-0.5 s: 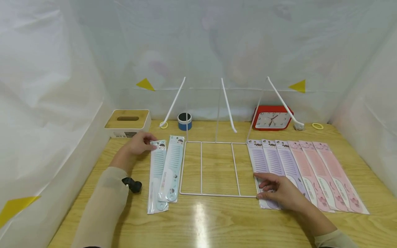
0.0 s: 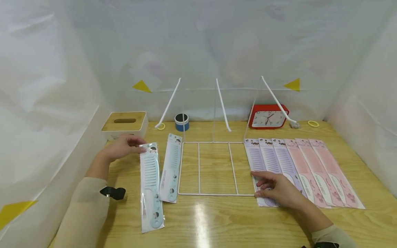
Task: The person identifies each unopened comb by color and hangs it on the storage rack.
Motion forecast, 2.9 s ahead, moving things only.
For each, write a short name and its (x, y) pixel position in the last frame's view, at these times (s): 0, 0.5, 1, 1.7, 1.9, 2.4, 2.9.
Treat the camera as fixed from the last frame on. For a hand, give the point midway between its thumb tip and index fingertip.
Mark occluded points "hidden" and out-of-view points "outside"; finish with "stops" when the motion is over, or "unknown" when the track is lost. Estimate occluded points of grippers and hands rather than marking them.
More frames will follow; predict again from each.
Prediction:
packaged light blue comb: (151, 186) (148, 189) (151, 182) (166, 164) (166, 162) (171, 147) (178, 125)
left hand: (148, 148) (144, 146) (141, 148) (147, 131) (150, 130) (160, 116) (171, 96)

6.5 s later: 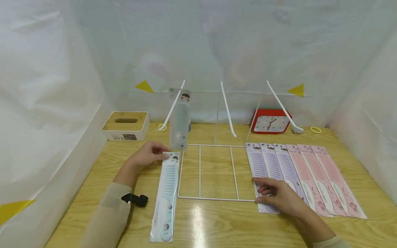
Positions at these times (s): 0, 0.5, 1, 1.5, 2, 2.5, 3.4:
packaged light blue comb: (166, 195) (165, 198) (164, 199) (165, 191) (165, 171) (166, 163) (178, 131)
left hand: (170, 154) (168, 157) (166, 155) (158, 152) (149, 134) (155, 126) (171, 98)

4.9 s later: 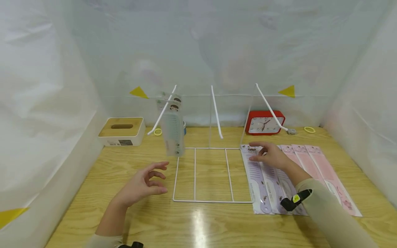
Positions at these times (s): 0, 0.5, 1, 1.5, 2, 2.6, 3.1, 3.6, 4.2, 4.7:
packaged purple comb: (256, 178) (256, 178) (255, 178) (257, 179) (259, 179) (258, 180) (258, 190) (233, 187) (221, 171) (220, 166)
left hand: (169, 176) (177, 186) (179, 189) stops
right hand: (252, 152) (250, 152) (250, 152) (253, 143) (261, 139) (267, 139) (270, 149) (248, 158) (236, 137) (232, 132)

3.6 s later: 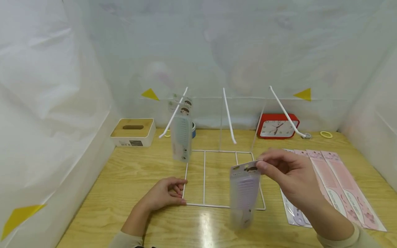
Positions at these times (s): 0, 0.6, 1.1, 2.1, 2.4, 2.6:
packaged purple comb: (244, 194) (233, 178) (231, 172) (228, 137) (225, 133) (223, 129)
right hand: (261, 165) (249, 143) (244, 136) (236, 101) (235, 98) (234, 97)

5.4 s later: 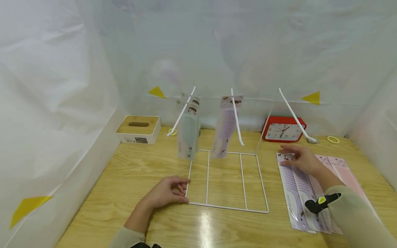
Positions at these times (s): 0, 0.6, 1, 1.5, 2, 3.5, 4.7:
packaged purple comb: (291, 191) (292, 195) (288, 192) (288, 193) (266, 186) (237, 172) (229, 133)
right hand: (282, 154) (279, 153) (282, 146) (289, 151) (282, 160) (245, 142) (237, 102)

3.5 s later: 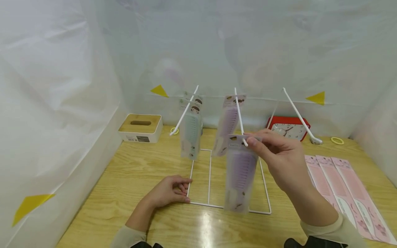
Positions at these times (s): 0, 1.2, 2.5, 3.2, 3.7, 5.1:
packaged purple comb: (241, 173) (232, 133) (229, 131) stops
right hand: (248, 142) (241, 102) (267, 142) (290, 153) (295, 158) unknown

